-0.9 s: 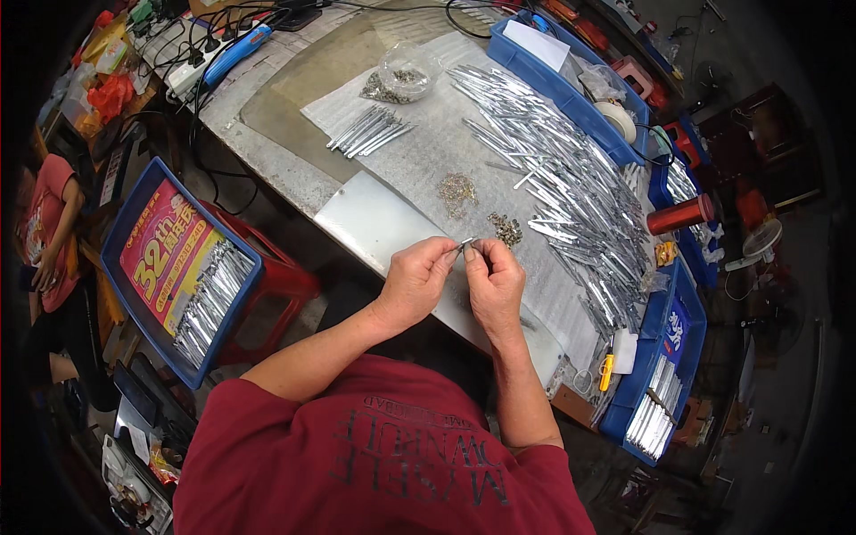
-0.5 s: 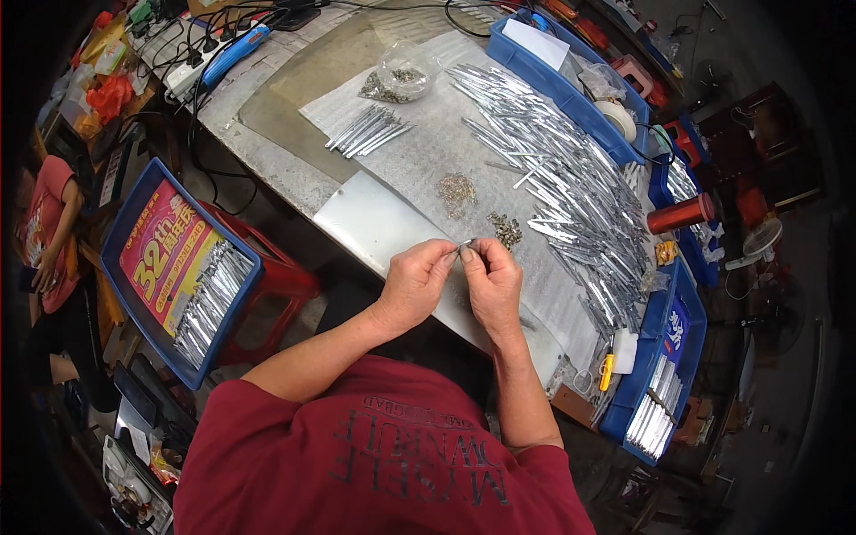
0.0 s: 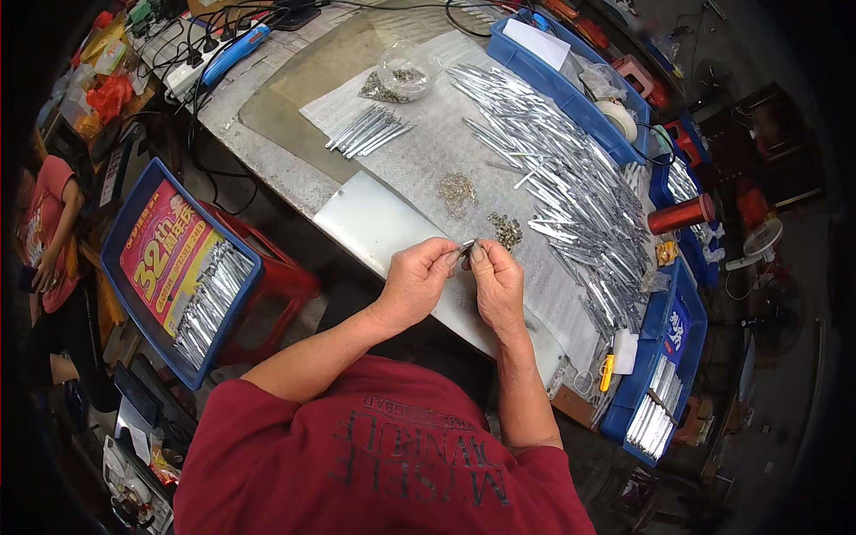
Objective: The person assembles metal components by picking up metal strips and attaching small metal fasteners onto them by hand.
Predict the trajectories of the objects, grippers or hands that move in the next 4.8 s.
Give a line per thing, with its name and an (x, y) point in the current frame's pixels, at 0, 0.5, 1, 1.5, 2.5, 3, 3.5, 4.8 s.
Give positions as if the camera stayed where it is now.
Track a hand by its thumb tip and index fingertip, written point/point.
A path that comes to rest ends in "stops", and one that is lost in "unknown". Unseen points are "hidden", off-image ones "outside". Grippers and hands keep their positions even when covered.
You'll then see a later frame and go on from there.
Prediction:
thin silver metal strip: (461, 249) (459, 248) (455, 243) (454, 247) (454, 247) (453, 248) (453, 248) (478, 253)
small metal fastener: hidden hidden hidden hidden hidden hidden (516, 245) (495, 254)
right hand: (473, 247)/(467, 249) (479, 241)/(474, 247) (537, 247)/(536, 245) (514, 253)/(518, 251) (518, 252)/(520, 248) (518, 250)/(522, 246) (517, 250)/(522, 249) (491, 261)/(487, 260)

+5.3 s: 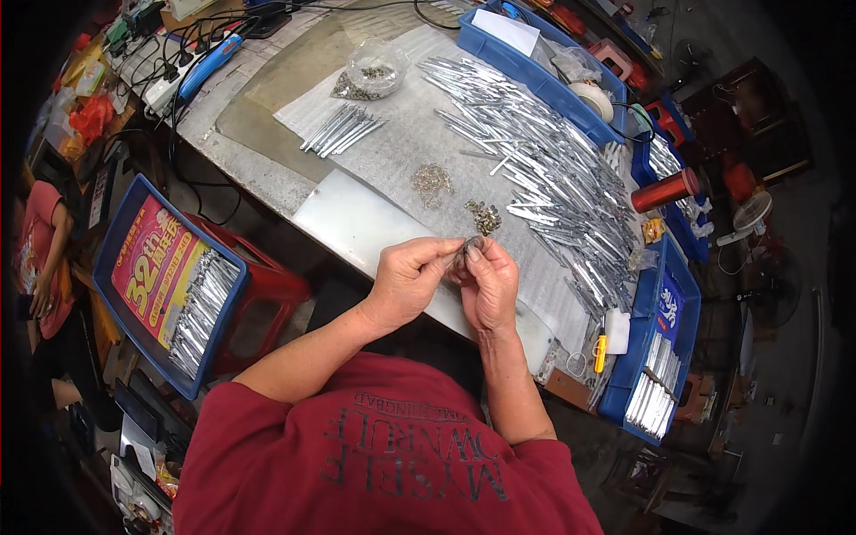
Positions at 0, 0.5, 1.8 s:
thin silver metal strip: (459, 246) (463, 244) (488, 232)
left hand: (448, 253)/(461, 240) (451, 253)/(460, 240) (476, 242)/(484, 232)
right hand: (473, 247)/(467, 250) (472, 243)/(463, 250) (496, 227)/(482, 237)

